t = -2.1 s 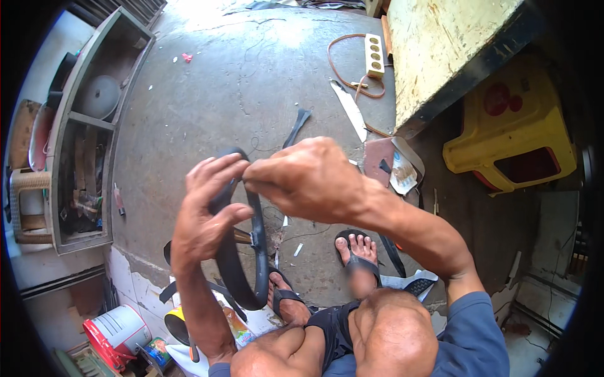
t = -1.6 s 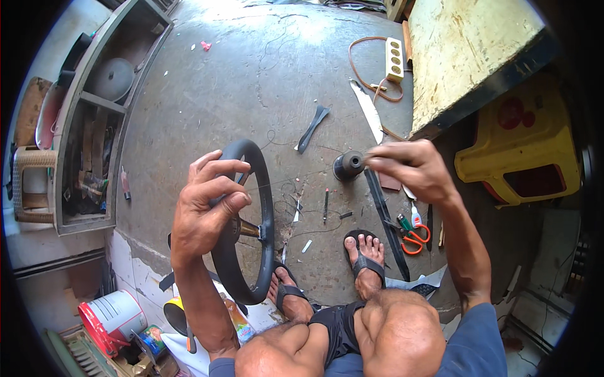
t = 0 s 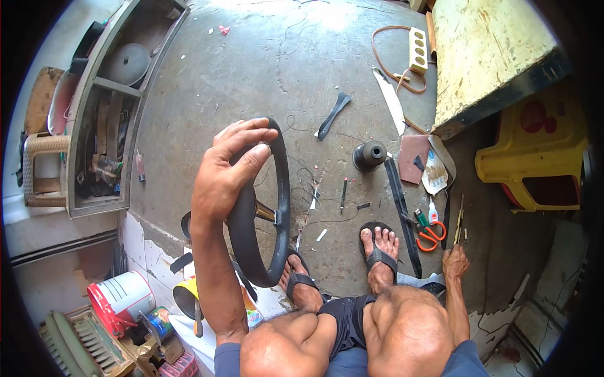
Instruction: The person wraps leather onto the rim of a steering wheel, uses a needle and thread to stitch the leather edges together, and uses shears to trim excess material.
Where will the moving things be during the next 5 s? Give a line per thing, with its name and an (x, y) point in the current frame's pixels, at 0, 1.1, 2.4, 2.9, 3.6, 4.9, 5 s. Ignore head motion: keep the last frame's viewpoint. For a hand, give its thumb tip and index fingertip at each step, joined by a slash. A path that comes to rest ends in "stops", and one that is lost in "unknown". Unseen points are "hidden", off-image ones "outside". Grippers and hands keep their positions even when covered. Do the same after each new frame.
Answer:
black leather-wrapped steering wheel: (257, 205) (251, 201) (256, 216) (261, 224) (254, 225) (244, 238) (246, 242)
left hand: (267, 153)/(272, 142) (248, 140)/(253, 126) (231, 182)/(240, 170) (250, 226)/(258, 214) (241, 219)/(249, 205) (184, 236)/(183, 226) (186, 248)/(184, 239)
right hand: (451, 250)/(454, 249) (301, 216)/(294, 196) (332, 253)/(321, 244) (335, 253)/(324, 244) (335, 252)/(325, 245) (332, 251)/(320, 243) (333, 251)/(320, 243)

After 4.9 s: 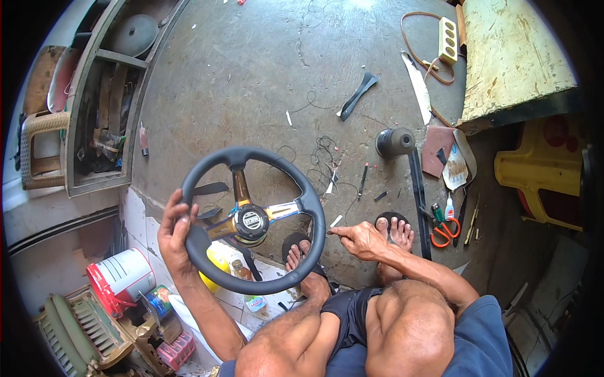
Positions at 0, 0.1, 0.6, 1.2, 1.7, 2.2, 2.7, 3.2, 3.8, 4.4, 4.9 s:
black leather-wrapped steering wheel: (252, 221) (253, 225) (268, 235) (269, 236) (271, 235) (270, 236) (272, 237) (273, 234) (254, 233) stops
length of black thread: (324, 156) (324, 156) (324, 156) (324, 156) (324, 156) (324, 156) (324, 156) (324, 156) (445, 217) (476, 207) (360, 150)
left hand: (187, 220)/(186, 208) (188, 231)/(186, 222) (217, 262)/(217, 254) (317, 218)/(331, 198) (320, 218)/(332, 202) (323, 218)/(322, 196) (346, 245)/(325, 220) (346, 243)/(327, 218) (389, 221)/(386, 220) (407, 168)/(396, 122) (189, 104)/(194, 107)
right hand: (344, 239)/(332, 230) (345, 239)/(331, 230) (355, 232)/(342, 224) (355, 231)/(342, 223) (356, 232)/(343, 224) (357, 232)/(344, 224) (359, 235)/(347, 226) (361, 236)/(352, 226) (489, 232)/(486, 229) (485, 219)/(485, 209) (502, 209)/(499, 204)

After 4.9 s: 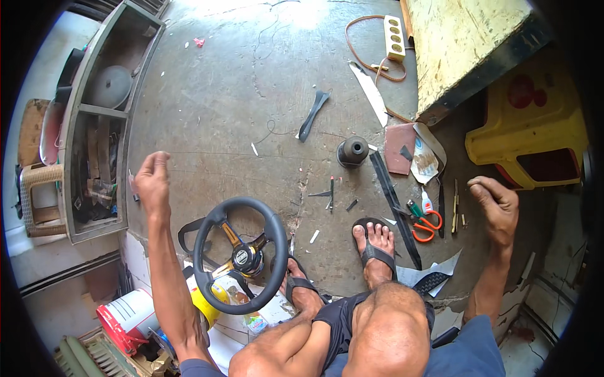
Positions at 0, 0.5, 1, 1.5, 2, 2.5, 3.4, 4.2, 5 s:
length of black thread: (316, 167) (342, 198) (359, 236) (349, 220) (364, 221) (364, 222) (354, 217) (330, 200) (339, 204)
metal sewing needle: hidden hidden hidden hidden hidden hidden (454, 222) (335, 199) hidden
left hand: (168, 153)/(172, 155) (303, 203)/(306, 206) (365, 245)/(364, 228) (319, 215)/(316, 215) (358, 223)/(356, 219) (366, 226)/(363, 209) (353, 216)/(353, 217) (331, 209)/(336, 202) (340, 206)/(341, 206)
right hand: (471, 189)/(466, 184) (391, 207)/(392, 199) (367, 245)/(367, 235) (391, 221)/(392, 213) (379, 227)/(377, 216) (373, 229)/(372, 218) (450, 224)/(452, 226) (340, 207)/(336, 191) (429, 228)/(430, 214)

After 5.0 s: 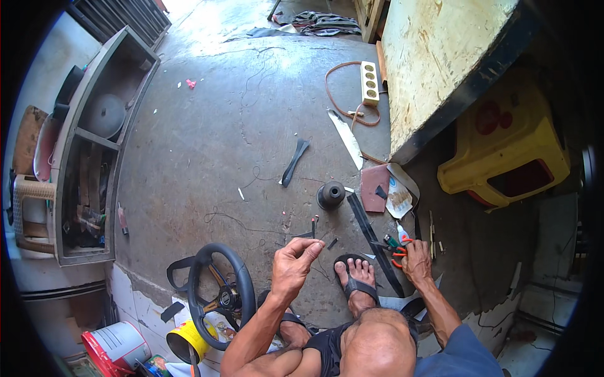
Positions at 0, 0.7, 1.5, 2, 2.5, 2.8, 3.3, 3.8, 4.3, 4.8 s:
orange-handled shears: (397, 253) (384, 254) (346, 263) (376, 251) stops
length of black thread: (319, 242) (321, 242) (317, 238) (325, 243) (298, 229) (295, 240) (302, 236) (304, 232) stops
left hand: (320, 244)/(322, 244) (323, 243)/(323, 242) (322, 247)/(319, 243) (325, 248)/(325, 242) (292, 238)/(302, 229) (282, 239)/(292, 230) (287, 237)/(284, 226) (294, 237)/(296, 230) (298, 232)/(299, 226) (298, 232)/(299, 226)
right hand: (408, 258)/(408, 245) (387, 260)/(393, 247) (335, 287)/(353, 255) (369, 259)/(382, 252) (303, 258)/(299, 227) (299, 248)/(296, 238) (349, 332)/(341, 330) (308, 227)/(308, 219) (306, 231)/(308, 226) (307, 231)/(308, 226)

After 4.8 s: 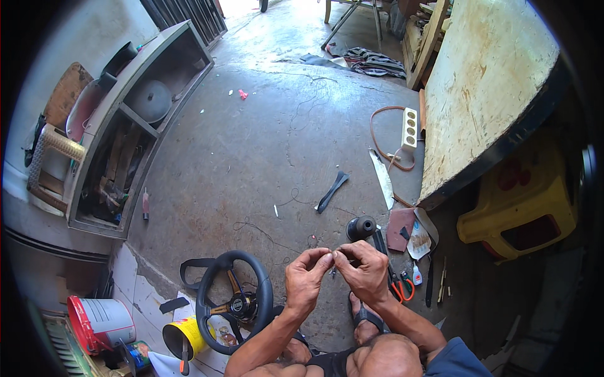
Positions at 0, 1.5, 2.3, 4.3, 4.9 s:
black leather-wrapped steering wheel: (234, 303) (234, 303) (234, 303) (257, 273) (265, 279)
length of black thread: (333, 253) (337, 254) (326, 241) hidden (304, 252)
metal sewing needle: (331, 252) (337, 253) hidden hidden (305, 286)
left hand: (329, 256)/(329, 250) (334, 262)/(332, 257) (282, 263)/(296, 246) (237, 269)/(232, 272) (249, 266)/(239, 260)
right hand: (339, 255)/(340, 251) (343, 247)/(342, 246) (404, 249)/(413, 230) (403, 222)/(398, 223) (313, 290)/(310, 285)

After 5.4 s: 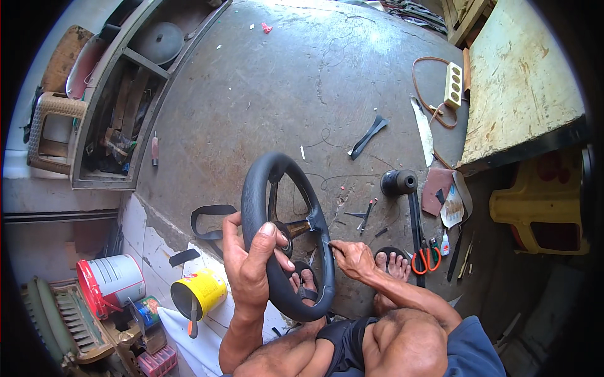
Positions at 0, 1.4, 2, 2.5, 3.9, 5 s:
black leather-wrapped steering wheel: (288, 236) (280, 233) (271, 239) (271, 244) (285, 244) (267, 238)
length of black thread: (332, 200) hidden hidden (333, 175) (342, 174) hidden
metal sewing needle: (329, 244) hidden hidden (317, 224) (325, 223) (348, 251)
left hand: (264, 223)/(258, 215) (250, 205)/(245, 202) (241, 217)/(239, 212) (238, 215)/(237, 211) (258, 188)/(251, 188) (269, 237)/(249, 225)
right hand: (335, 248)/(331, 241) (331, 238)/(330, 232) (333, 238)/(331, 233) (323, 230)/(321, 222) (323, 230)/(330, 226) (350, 258)/(353, 255)

